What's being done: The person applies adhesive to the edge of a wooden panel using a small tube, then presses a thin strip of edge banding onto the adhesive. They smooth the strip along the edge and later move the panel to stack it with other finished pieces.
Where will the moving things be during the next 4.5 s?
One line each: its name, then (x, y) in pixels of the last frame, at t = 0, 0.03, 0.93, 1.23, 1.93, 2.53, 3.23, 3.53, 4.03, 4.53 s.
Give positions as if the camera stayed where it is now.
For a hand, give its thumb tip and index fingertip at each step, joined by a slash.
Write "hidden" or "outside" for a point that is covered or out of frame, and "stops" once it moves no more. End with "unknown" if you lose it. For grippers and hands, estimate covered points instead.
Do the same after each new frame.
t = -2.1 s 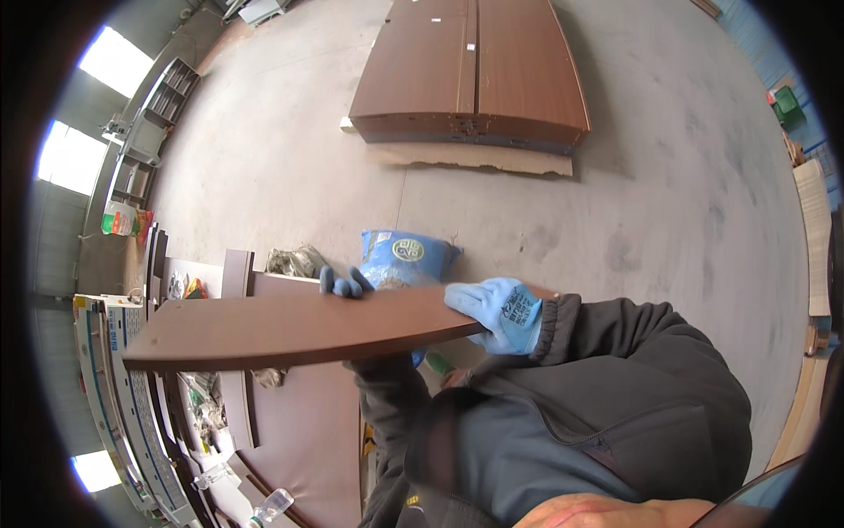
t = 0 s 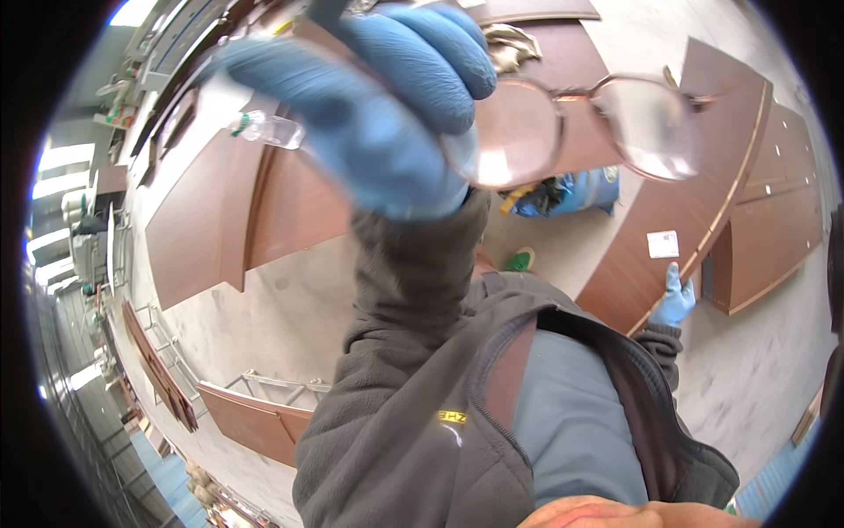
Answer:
brown wooden panel with label: (679, 198) (681, 196) (661, 261) (659, 256) (639, 232) (628, 188) (564, 250) (552, 273) (553, 280) (557, 259)
thin-framed eyeglasses: (574, 116) (548, 99) (232, 105) (245, 85) (242, 78) stops
brown grooved wooden panel with label: (241, 198) (241, 198) (241, 198) (241, 198) (241, 198) (241, 198) (202, 161) (218, 158) (224, 178) (227, 189)
left hand: (353, 152)/(216, 50) (348, 107)/(280, 5) (200, 131)/(219, 113) (218, 104)/(236, 97) (183, 121)/(159, 126) (271, 210)/(234, 194) (254, 185)/(237, 173) (260, 179)/(244, 172) (261, 206)/(247, 202) (259, 218)/(252, 222)
right hand: (675, 266)/(677, 259) (674, 264)/(676, 259) (650, 302)/(642, 315) (649, 299)/(638, 309) (634, 271)/(636, 281) (637, 239)/(631, 248) (543, 304)/(552, 305) (530, 325)/(540, 325) (528, 332)/(536, 333) (538, 311)/(546, 309)

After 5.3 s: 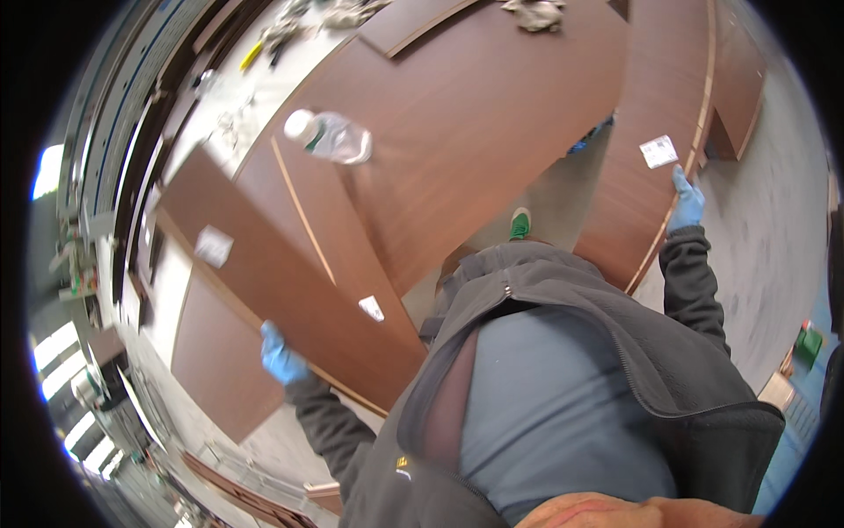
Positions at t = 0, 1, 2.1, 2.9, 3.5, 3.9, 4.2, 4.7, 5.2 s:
brown wooden panel with label: (653, 139) (677, 61) hidden hidden hidden hidden hidden hidden hidden
brown grooved wooden panel with label: (283, 290) (598, 53) (600, 160) (650, 199) (735, 228) (770, 242) (783, 254) (794, 243) (811, 227)
narrow brown grooved wooden panel: (340, 244) (340, 244) (340, 244) (316, 329) (719, 85) (769, 114) (787, 160) (787, 158) (803, 159)
left hand: (265, 326)/(278, 309) (567, 65)/(574, 66) (387, 240)/(324, 246) (310, 343)/(292, 326) (702, 133)/(675, 81) (762, 129)/(751, 106) (782, 166)/(775, 148) (784, 166)/(776, 150) (801, 165)/(795, 152)
right hand: (678, 166)/(673, 166) (690, 40)/(677, 44) (658, 216)/(640, 217) (683, 237)/(669, 237) (732, 266)/(721, 267) (756, 280)/(746, 274) (769, 283)/(761, 274) (787, 270)/(780, 264) (806, 247)/(801, 243)

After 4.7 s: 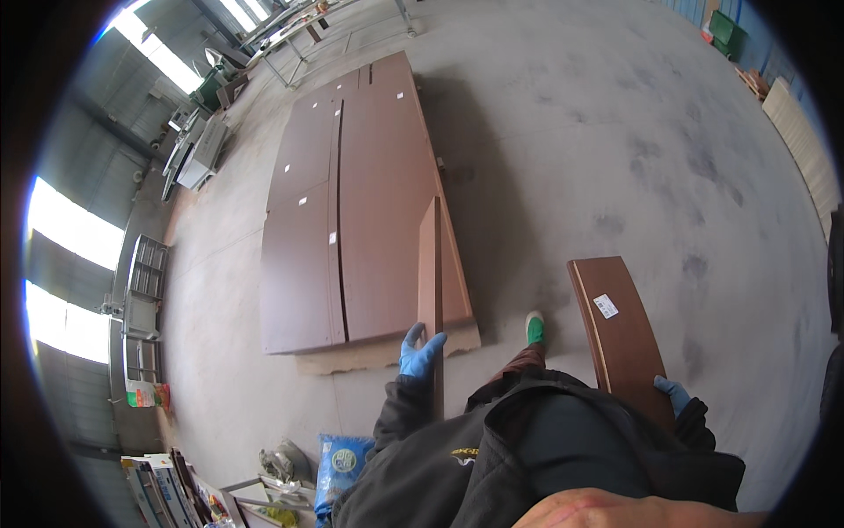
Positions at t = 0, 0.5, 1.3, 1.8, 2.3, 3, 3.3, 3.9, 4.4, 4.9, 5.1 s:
brown grooved wooden panel with label: (624, 341) (629, 166) (539, 38) (498, 5) (454, 3) (408, 9) (395, 13) (380, 38) (381, 56) stops
narrow brown grooved wooden panel: (430, 304) (480, 131) (443, 75) (429, 41) (413, 40) (391, 29) (389, 31) (378, 54) (370, 75) (381, 73) (386, 66)
left hand: (441, 336)/(419, 323) (488, 149)/(468, 150) (456, 74)/(440, 88) (441, 38)/(426, 51) (425, 35)/(414, 47) (402, 24)/(392, 33) (399, 24)/(391, 33) (386, 47)/(378, 55) (377, 71)/(369, 78) (375, 71)/(368, 75) (391, 64)/(389, 65)
right hand: (659, 379)/(642, 382) (664, 184)/(653, 195) (561, 30)/(562, 41) outside/(515, 5) outside outside/(415, 2) (395, 6)/(399, 8) (377, 34)/(380, 37) (379, 51)/(381, 55) stops

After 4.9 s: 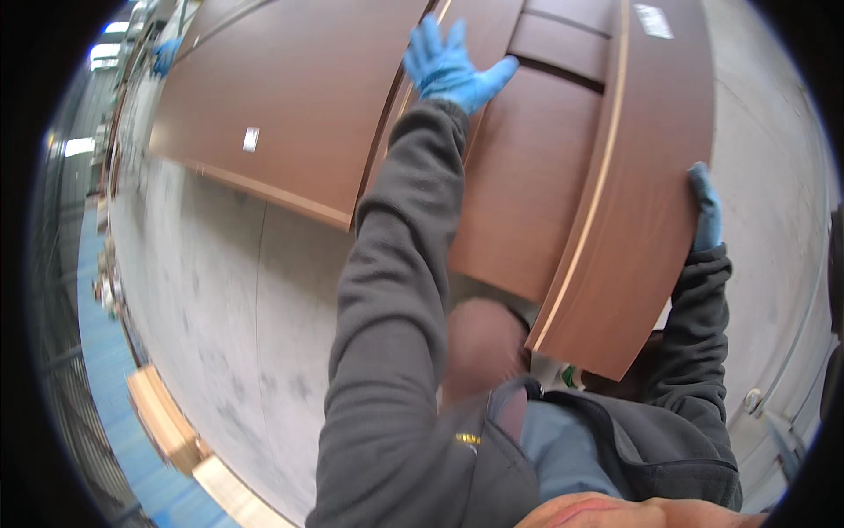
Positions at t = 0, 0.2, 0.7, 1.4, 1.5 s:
narrow brown grooved wooden panel: (455, 86) (428, 115) (437, 96) stops
left hand: (505, 68)/(449, 23) (368, 134)/(317, 121) (383, 226)/(394, 228) (379, 223)/(375, 235) (381, 222)/(374, 237)
right hand: (699, 167)/(678, 160) (696, 164)/(675, 154) (694, 164)/(674, 155) (678, 157)/(679, 181) (692, 156)/(711, 185)

